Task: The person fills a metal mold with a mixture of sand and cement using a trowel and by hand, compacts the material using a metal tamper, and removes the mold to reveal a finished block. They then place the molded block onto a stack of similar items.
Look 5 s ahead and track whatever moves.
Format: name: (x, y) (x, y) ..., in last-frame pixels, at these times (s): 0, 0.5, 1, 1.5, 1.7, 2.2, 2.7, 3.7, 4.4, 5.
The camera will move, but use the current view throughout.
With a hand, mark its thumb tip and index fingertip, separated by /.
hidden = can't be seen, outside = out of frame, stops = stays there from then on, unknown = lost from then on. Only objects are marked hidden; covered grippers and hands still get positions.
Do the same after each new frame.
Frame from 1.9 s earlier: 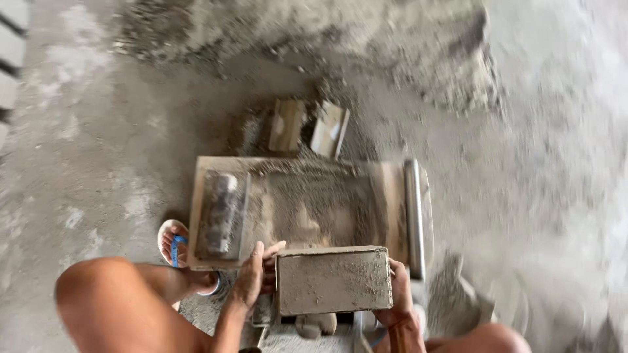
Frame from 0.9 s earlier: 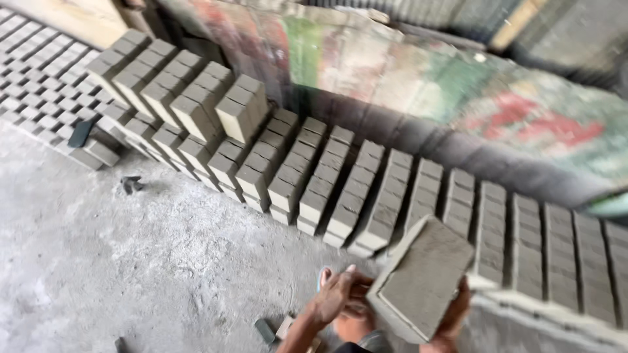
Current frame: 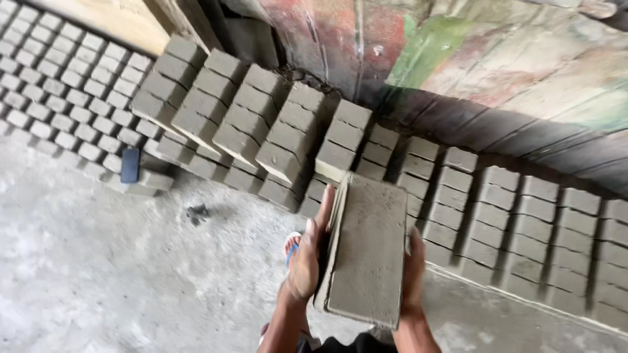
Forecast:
molded cement block: (363, 250) (320, 186) (326, 178) (328, 181) (328, 177) (328, 177) (328, 177) hidden hidden hidden
black rectangular base plate: (329, 245) hidden hidden hidden (308, 169) (306, 217) (437, 322) outside outside outside
left hand: (319, 224)/(336, 193) (301, 177)/(307, 168) (309, 161)/(315, 159) (309, 157)/(314, 156) (305, 166)/(307, 162) (291, 208)/(290, 193) (393, 279)/(392, 277) outside outside outside
right hand: (399, 254)/(399, 231) (337, 191)/(339, 181) (342, 178)/(341, 174) (347, 187)/(344, 183) (345, 193)/(342, 188) (325, 208)/(322, 206) outside outside outside outside

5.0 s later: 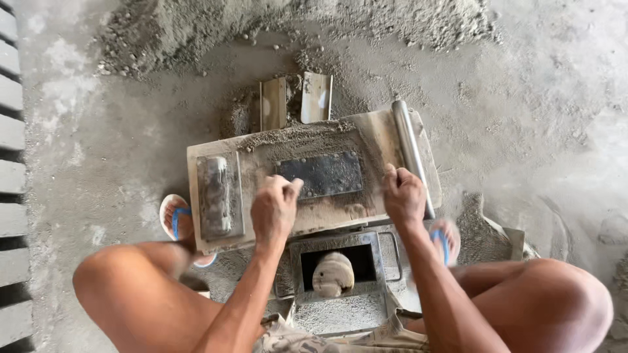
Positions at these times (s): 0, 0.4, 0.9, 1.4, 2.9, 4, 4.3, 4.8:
metal mold with handles: (337, 267) (337, 267) (341, 279) (319, 180) hidden hidden (324, 187) (324, 187)
ridged metal scraper: (274, 103) (274, 103) (274, 103) (274, 103) (244, 101) (267, 129) (264, 88) (263, 52)
lipped metal scraper: (316, 97) (316, 97) (316, 97) (316, 97) (281, 75) (313, 115) (321, 87) (344, 35)
left hand: (300, 186)/(292, 200) (278, 269)/(277, 278) (264, 271)/(264, 285) (228, 174)/(241, 187) (244, 103)/(243, 112) (266, 138)/(266, 131) (263, 92)/(265, 106) (264, 83)/(264, 76)
right hand: (387, 174)/(389, 193) (396, 262)/(401, 249) (413, 247)/(407, 259) (396, 150)/(387, 157) (290, 79)/(293, 78) (316, 129)/(312, 129) (325, 109)/(327, 103) (349, 77)/(339, 76)

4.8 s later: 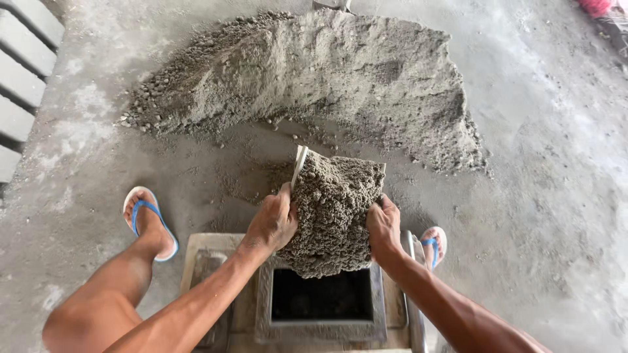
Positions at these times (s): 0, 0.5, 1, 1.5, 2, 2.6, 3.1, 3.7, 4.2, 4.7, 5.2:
ridged metal scraper: (297, 175) (316, 206) (332, 255) (262, 224) (255, 234) (297, 232) (293, 236) (225, 251) (279, 196) (286, 192) (286, 192)
lipped metal scraper: (376, 181) (371, 207) (372, 327) (334, 223) (328, 222) (318, 266) (376, 263) (438, 291) (373, 203) (334, 196) (334, 196)
left hand: (295, 211)/(294, 201) (299, 259)/(301, 238) (308, 265)/(337, 257) (265, 253)/(260, 253) (259, 266)/(258, 270) (282, 303)/(279, 276) (278, 284)/(279, 279) (220, 284)/(218, 270) (290, 188)/(284, 188) (107, 274)/(102, 258) outside
right hand: (374, 220)/(364, 214) (389, 255)/(386, 241) outside/(367, 350) (345, 219)/(344, 216) (331, 228)/(330, 217) (356, 299)/(330, 293) (405, 326)/(391, 296) (451, 324)/(450, 330) (378, 198)/(382, 194) (184, 226)/(200, 234) outside

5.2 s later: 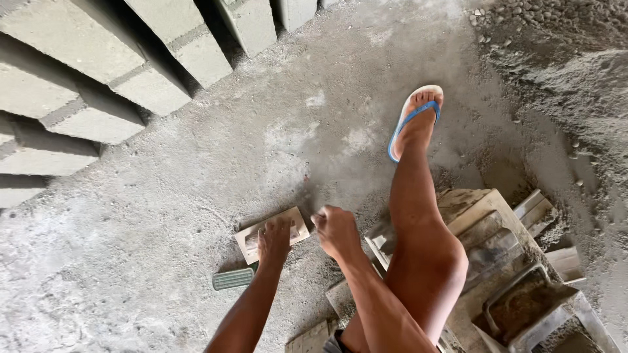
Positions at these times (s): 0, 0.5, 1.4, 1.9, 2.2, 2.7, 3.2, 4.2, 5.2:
wooden tamper with handle: (273, 234) (563, 274) outside outside outside outside outside outside outside
left hand: (291, 255)/(290, 228) (513, 262)/(509, 197) outside outside outside outside outside outside outside/(567, 343)
right hand: (319, 222)/(317, 226) (625, 301)/outside outside outside outside outside outside outside outside

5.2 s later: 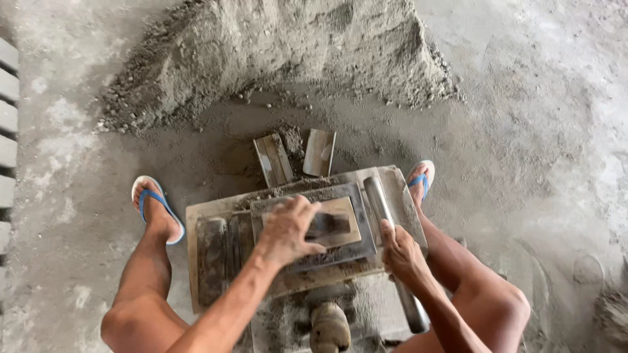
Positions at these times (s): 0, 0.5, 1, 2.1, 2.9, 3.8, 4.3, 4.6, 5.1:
wooden tamper with handle: (319, 226) (307, 208) (154, 228) hidden hidden hidden hidden hidden hidden
steel pipe: (394, 253) (372, 222) (465, 244) stops
flat metal trowel blade: hidden hidden hidden hidden outside outside outside (550, 276) (508, 239)
left hand: (331, 261)/(318, 211) (323, 230)/(310, 199) (171, 246)/(153, 217) (400, 219)/(405, 196) outside outside outside (455, 205)/(455, 190) (377, 201)/(379, 180)
right hand: (390, 232)/(385, 252) (374, 232)/(369, 210) (181, 241)/(151, 211) (417, 239)/(410, 213) outside outside outside (531, 297)/(557, 287) (494, 259)/(501, 250)

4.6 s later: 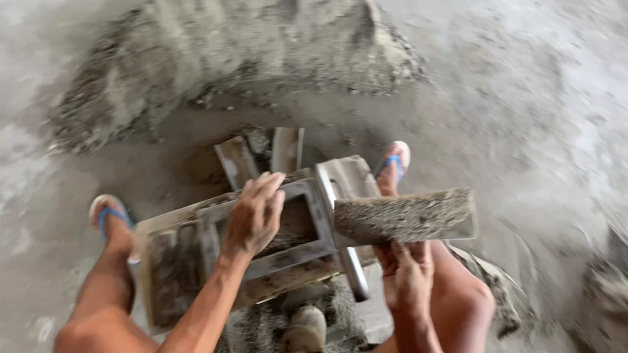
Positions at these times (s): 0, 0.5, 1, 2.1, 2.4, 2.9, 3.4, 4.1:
flat metal trowel blade: (405, 218) (345, 207) (242, 246) (302, 191) (273, 223) (278, 235) (315, 194) (243, 229)
left hand: (286, 201)/(289, 184) (218, 235)/(222, 209) (194, 233)/(199, 207) (207, 223)/(209, 199) (189, 235)/(196, 209) (213, 236)/(210, 211) (219, 229)/(215, 204) (167, 247)/(173, 217)
right hand: (396, 247)/(417, 224) (341, 234)/(346, 220) (244, 245)/(270, 215) (318, 190)/(318, 192) (285, 238)/(295, 232) (284, 242)/(307, 216) (333, 192)/(341, 194) (254, 235)/(268, 239)

